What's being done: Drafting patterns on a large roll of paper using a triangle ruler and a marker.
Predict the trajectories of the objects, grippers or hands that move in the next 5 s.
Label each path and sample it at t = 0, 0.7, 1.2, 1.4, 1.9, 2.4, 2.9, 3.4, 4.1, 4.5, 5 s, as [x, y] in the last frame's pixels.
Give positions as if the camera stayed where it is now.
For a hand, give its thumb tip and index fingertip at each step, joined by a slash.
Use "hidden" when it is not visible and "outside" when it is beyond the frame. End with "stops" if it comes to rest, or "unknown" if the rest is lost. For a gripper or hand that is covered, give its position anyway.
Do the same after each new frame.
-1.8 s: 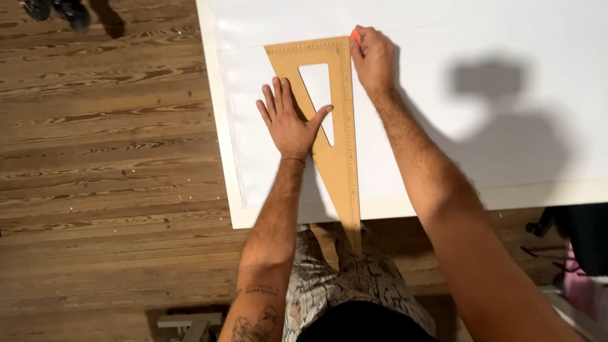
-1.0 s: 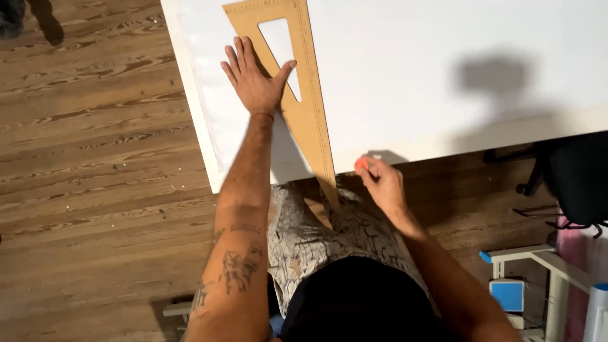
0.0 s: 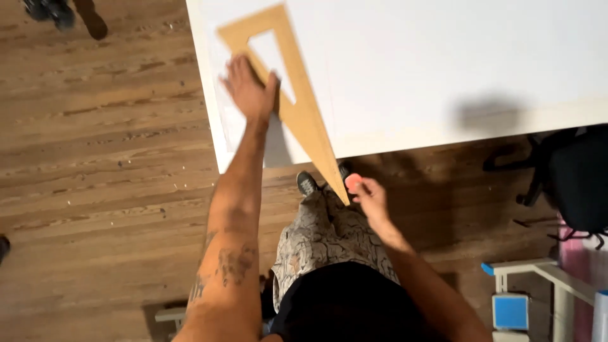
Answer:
wooden triangle ruler: [295, 110] [281, 128] [278, 126] [305, 113] [349, 85] [357, 93] [355, 97] [357, 91] stops
orange marking chalk: [352, 181] [420, 175] [544, 166] [541, 169] [519, 125] [485, 100] [471, 99] [460, 95] [463, 17] [414, 3] outside
left hand: [276, 75]/[243, 56] [310, 193]/[300, 191] [318, 174]/[319, 182] [340, 168]/[337, 178] [368, 136]/[367, 160] [364, 83]/[336, 76] [365, 66]/[339, 28] [367, 59]/[340, 23] stops
right hand: [356, 183]/[357, 179] [424, 176]/[423, 170] [551, 172]/[549, 165] [547, 171]/[542, 167] [525, 126]/[523, 122] [492, 104]/[492, 99] [478, 100]/[478, 99] [465, 97]/[465, 96] [468, 20]/[471, 19] [417, 3]/[422, 1] outside

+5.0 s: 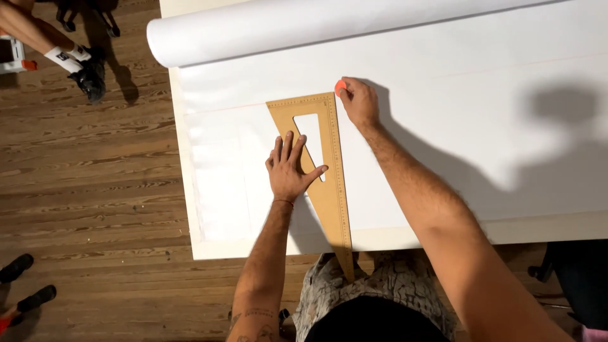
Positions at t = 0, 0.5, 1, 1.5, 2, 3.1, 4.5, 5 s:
wooden triangle ruler: [325, 187] [326, 187] [325, 186] [325, 186] [306, 203] [376, 184] stops
orange marking chalk: [340, 87] [345, 141] [366, 237] [357, 213] [408, 230] [435, 206] [395, 82] [401, 147]
left hand: [327, 168]/[304, 136] [327, 168]/[303, 136] [329, 168]/[304, 136] [327, 168]/[303, 136] [306, 185]/[276, 158] [379, 164]/[353, 132] stops
right hand: [341, 90]/[342, 78] [341, 145]/[342, 142] [365, 243]/[362, 231] [354, 221]/[356, 209] [407, 236]/[410, 228] [439, 211]/[442, 200] [396, 84]/[398, 70] [396, 153]/[396, 148]

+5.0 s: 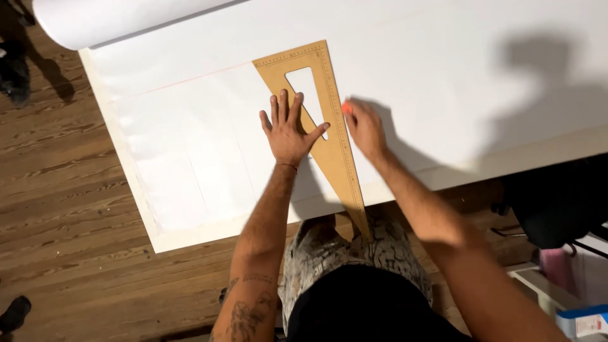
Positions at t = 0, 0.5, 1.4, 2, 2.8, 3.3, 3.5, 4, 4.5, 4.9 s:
wooden triangle ruler: [329, 146] [329, 146] [350, 146] [378, 132] [384, 134] stops
orange marking chalk: [347, 107] [365, 191] [444, 146] [452, 152] [453, 152] [425, 54] [391, 25] [385, 31] [415, 164] [431, 175]
left hand: [329, 127]/[300, 96] [330, 126]/[301, 95] [352, 125]/[318, 95] [382, 110]/[351, 76] [388, 110]/[357, 76] stops
right hand: [343, 114]/[342, 109] [363, 195]/[362, 186] [443, 150]/[448, 145] [452, 155]/[455, 151] [452, 155]/[455, 152] [422, 54]/[425, 54] [391, 28]/[394, 13] [381, 36]/[383, 31] [411, 168]/[412, 166] [431, 176]/[432, 171]

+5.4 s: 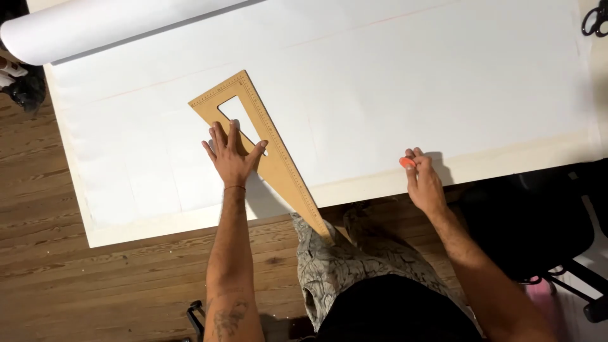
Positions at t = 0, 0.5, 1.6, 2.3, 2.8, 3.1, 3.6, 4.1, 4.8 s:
wooden triangle ruler: [269, 161] [344, 129] [345, 127] [344, 130] [344, 127] [344, 128] [346, 126] [402, 109] [401, 109]
orange marking chalk: [407, 162] [405, 164] [375, 53] [351, 32] [374, 150] [377, 173] [442, 137] [461, 136] [464, 119]
left hand: [268, 140]/[234, 119] [347, 110]/[317, 78] [347, 110]/[319, 78] [347, 111]/[318, 81] [349, 109]/[318, 77] [350, 109]/[319, 77] [351, 109]/[321, 78] [409, 88]/[374, 57] [407, 88]/[373, 56]
right hand: [407, 164]/[413, 162] [404, 167]/[410, 165] [376, 55]/[377, 53] [351, 35]/[351, 40] [370, 156]/[371, 155] [376, 179]/[377, 177] [441, 140]/[446, 136] [466, 139]/[472, 134] [465, 118]/[470, 113]

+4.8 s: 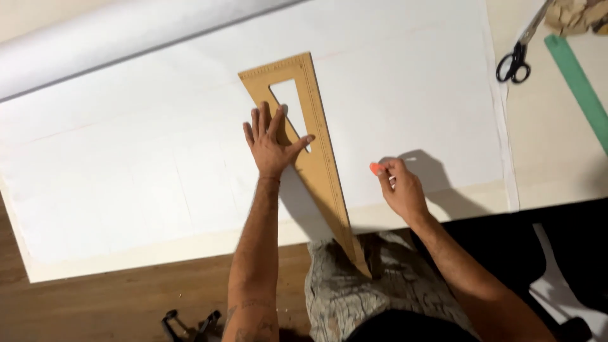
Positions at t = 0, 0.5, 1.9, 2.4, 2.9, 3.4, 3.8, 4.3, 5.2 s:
wooden triangle ruler: [312, 159] [309, 161] [308, 161] [308, 158] [310, 157] [265, 196] [288, 180] [312, 155] [311, 159]
orange marking chalk: [376, 168] [315, 49] [314, 57] [331, 132] [348, 208] [412, 179] [415, 182] [410, 138] [313, 54]
left hand: [315, 138]/[282, 105] [311, 142]/[281, 110] [311, 141]/[280, 110] [313, 139]/[281, 105] [315, 137]/[282, 103] [262, 178]/[224, 156] [289, 159]/[252, 132] [315, 134]/[281, 103] [313, 139]/[280, 106]
right hand: [376, 168]/[383, 162] [316, 50]/[318, 43] [311, 59]/[314, 53] [327, 135]/[332, 135] [347, 211]/[348, 204] [414, 178]/[417, 175] [416, 181]/[420, 180] [412, 135]/[418, 135] [312, 59]/[314, 61]

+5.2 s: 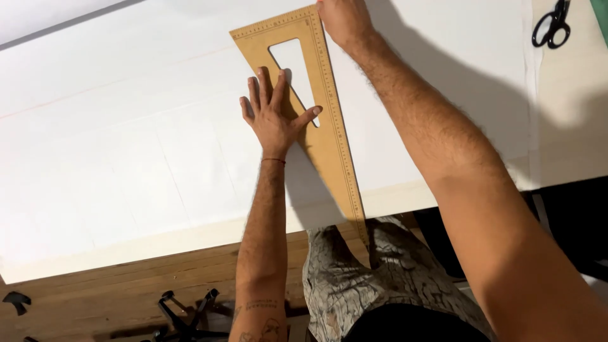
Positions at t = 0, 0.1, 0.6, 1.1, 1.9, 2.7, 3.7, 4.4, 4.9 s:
wooden triangle ruler: [320, 134] [318, 133] [319, 130] [321, 129] [345, 128] [384, 110] [386, 114] [388, 109] [339, 131]
orange marking chalk: [319, 5] [324, 23] [345, 111] [365, 194] [461, 163] [466, 107] [406, 28] [435, 179] [506, 161]
left hand: [322, 111]/[283, 70] [323, 110]/[283, 70] [324, 106]/[282, 66] [326, 103]/[285, 64] [350, 102]/[306, 65] [393, 85]/[352, 42] [393, 91]/[353, 47] [394, 86]/[356, 42] [341, 106]/[296, 75]
right hand: [318, 11]/[320, 15] [317, 18]/[319, 21] [346, 117]/[344, 116] [366, 201]/[364, 192] [464, 161]/[465, 156] [467, 106]/[473, 106] [403, 30]/[411, 36] [436, 184]/[435, 177] [511, 158]/[510, 157]

